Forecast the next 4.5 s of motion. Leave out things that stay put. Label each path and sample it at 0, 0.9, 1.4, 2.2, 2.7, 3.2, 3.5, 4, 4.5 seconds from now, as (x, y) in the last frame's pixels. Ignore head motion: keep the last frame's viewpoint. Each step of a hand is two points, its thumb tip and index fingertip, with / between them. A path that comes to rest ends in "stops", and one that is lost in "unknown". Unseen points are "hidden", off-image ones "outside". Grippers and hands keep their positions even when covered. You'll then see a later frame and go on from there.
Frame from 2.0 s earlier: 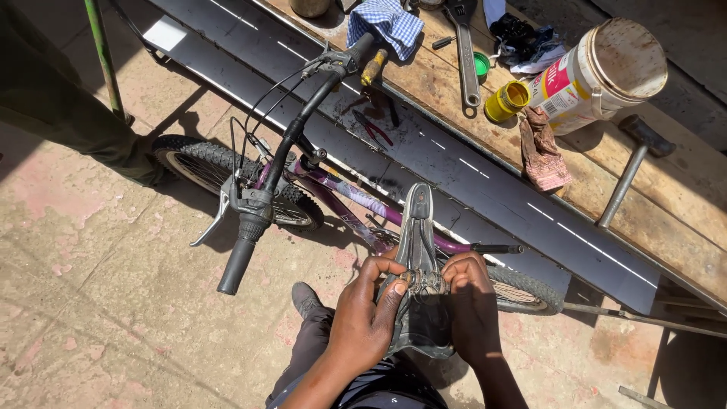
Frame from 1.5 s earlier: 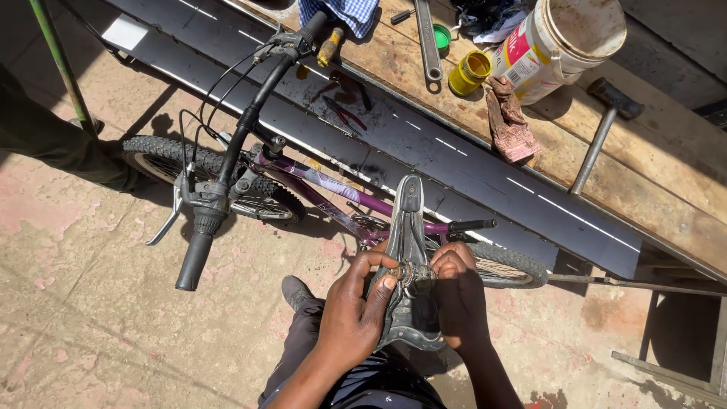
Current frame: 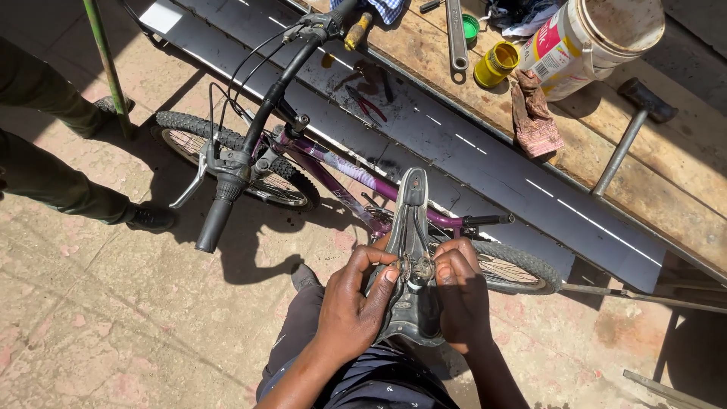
black bicycle saddle with metal clamp: (411, 264) (338, 182) (350, 163) (350, 146) (357, 163) (351, 163) (343, 152) (338, 146) (337, 153)
left hand: (394, 272)/(393, 268) (314, 179)/(323, 179) (319, 155)/(327, 161) (329, 149)/(336, 142) (346, 180)/(347, 154) (330, 166)/(336, 153) (321, 154)/(332, 150) (319, 149)/(329, 149) (323, 153)/(325, 156)
right hand: (446, 263)/(430, 275) (370, 186)/(359, 203) (384, 170)/(372, 182) (379, 157)/(377, 169) (380, 181)/(382, 185) (388, 191)/(386, 189) (355, 178)/(367, 168) (343, 171)/(359, 163) (350, 182)/(359, 167)

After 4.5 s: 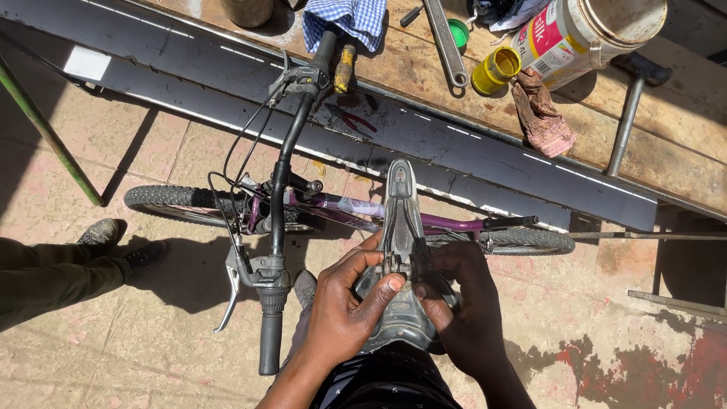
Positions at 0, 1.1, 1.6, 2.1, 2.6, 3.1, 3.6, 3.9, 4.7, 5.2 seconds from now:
black bicycle saddle with metal clamp: (401, 261) (437, 234) (440, 119) (415, 44) (414, 29) stops
left hand: (397, 280)/(387, 264) (433, 234)/(422, 237) (437, 109)/(425, 121) (417, 28)/(406, 41) (411, 23)/(399, 7) (418, 32)/(417, 11) (412, 41)/(417, 15) (417, 35)/(415, 8) (425, 29)/(415, 18) (423, 30)/(416, 17)
right hand: (421, 287)/(427, 269) (456, 251)/(457, 239) (454, 124)/(454, 119) (432, 60)/(433, 54) (431, 48)/(432, 47) (428, 32)/(422, 20) (428, 29)/(415, 23) (427, 24)/(418, 18) (437, 31)/(430, 20) (434, 28)/(428, 35)

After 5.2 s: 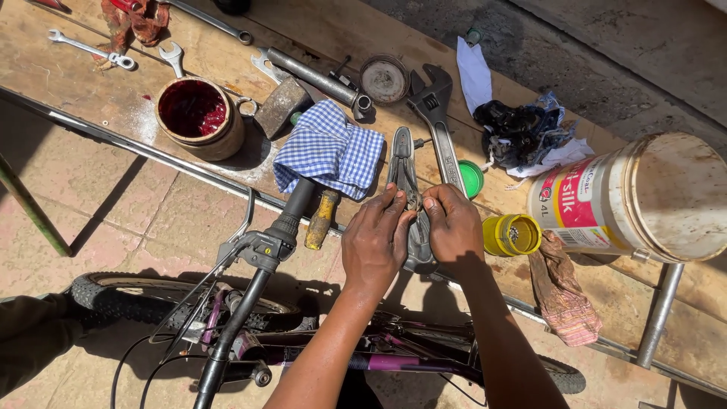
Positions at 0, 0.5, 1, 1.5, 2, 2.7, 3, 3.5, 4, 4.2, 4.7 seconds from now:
left hand: (415, 212)/(407, 196) (414, 212)/(404, 197) (414, 212)/(405, 197) (414, 212)/(406, 197) (416, 211)/(405, 196) (415, 213)/(406, 196) (415, 212)/(407, 196) (417, 211)/(390, 182) (416, 215)/(381, 197) (414, 212)/(382, 194) (411, 214)/(387, 193)
right hand: (432, 197)/(424, 201) (430, 193)/(423, 206) (431, 185)/(426, 207) (431, 184)/(423, 209) (429, 184)/(424, 208) (431, 180)/(426, 206) (429, 183)/(425, 210) (466, 179)/(443, 199) (434, 225)/(428, 223) (438, 234)/(428, 227) (431, 251)/(426, 260)

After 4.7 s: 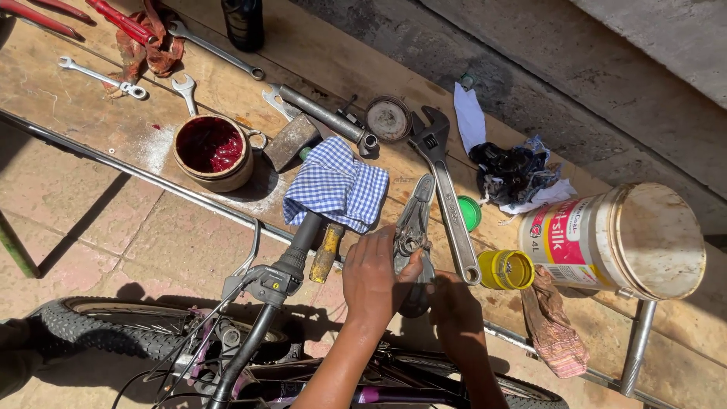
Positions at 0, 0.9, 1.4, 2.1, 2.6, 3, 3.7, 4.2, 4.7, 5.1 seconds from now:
black bicycle saddle with metal clamp: (412, 244) (414, 240) (411, 252) (407, 241) (404, 233) (409, 241) (439, 353) outside outside outside
silver open-ended spanner: (189, 99) (189, 99) (189, 99) (224, 70) (256, 45) (412, 214) outside outside outside outside
left hand: (416, 248)/(393, 227) (430, 246)/(393, 230) (391, 236)/(392, 242) unknown
right hand: (433, 283)/(426, 292) (456, 249)/(444, 268) (252, 115)/(247, 105) (200, 100)/(193, 105) (285, 51)/(269, 43) (413, 233)/(424, 241) outside outside outside outside

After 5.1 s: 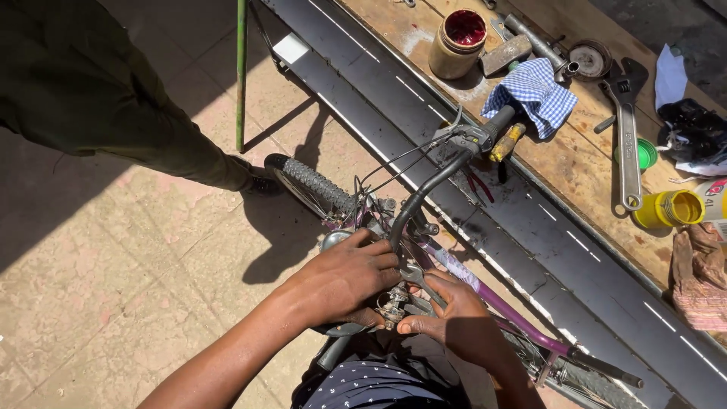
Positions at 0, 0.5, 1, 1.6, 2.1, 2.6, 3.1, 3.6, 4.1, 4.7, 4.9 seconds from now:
black bicycle saddle with metal clamp: (381, 293) (382, 293) (376, 290) (370, 282) (375, 280) (385, 292) (385, 292) (388, 290) stops
silver open-ended spanner: (436, 298) (431, 311) (426, 324) (428, 322) (435, 321) (442, 301) (423, 284) (441, 290) (434, 307) (443, 319) (455, 324)
left hand: (378, 331)/(396, 284) (393, 354)/(395, 289) (399, 336)/(389, 299) (394, 315)/(373, 293) (408, 320)/(380, 290) (412, 320)/(388, 293) (409, 311)/(388, 288) (411, 307)/(388, 287) (413, 307)/(388, 289) stops
right hand: (397, 325)/(414, 276) (395, 326)/(410, 295) (413, 327)/(419, 298) (413, 324)/(419, 299) (415, 323)/(413, 303) (416, 300)/(409, 294) (409, 285)/(407, 294) (433, 296)/(422, 285) (439, 324)/(429, 293) (444, 327)/(431, 290) (446, 325)/(428, 298)

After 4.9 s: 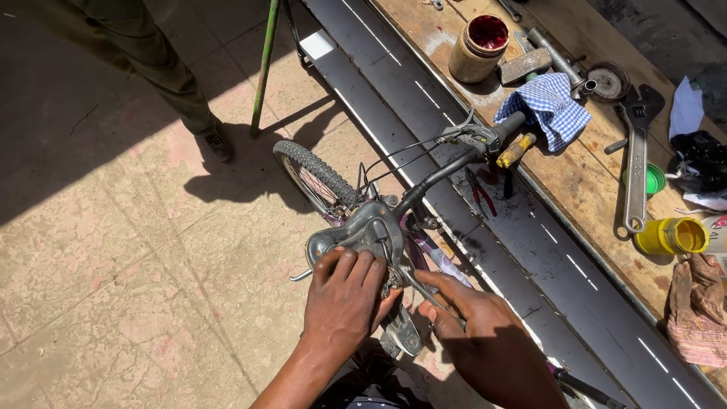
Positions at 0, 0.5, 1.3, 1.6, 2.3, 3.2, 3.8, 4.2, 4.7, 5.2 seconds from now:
silver open-ended spanner: (433, 300) (393, 245) (432, 310) (425, 308) (369, 195) (429, 308) (419, 304) (429, 304) (434, 259) (434, 311)
left hand: (400, 286)/(378, 267) (398, 284)/(376, 267) (392, 287)/(368, 266) (395, 286)/(368, 266) (396, 287)/(369, 270) (393, 284)/(371, 263) (393, 281)/(368, 261) (396, 281)/(369, 267) (390, 281)/(367, 258) (391, 284)/(361, 264)
right hand: (424, 301)/(411, 278) (382, 206)/(396, 234) (447, 329)/(427, 313) (437, 333)/(422, 321) (361, 192)/(379, 206) (443, 336)/(431, 334) (421, 327)/(410, 331) (435, 324)/(422, 317) (438, 251)/(429, 256) (454, 337)/(437, 316)

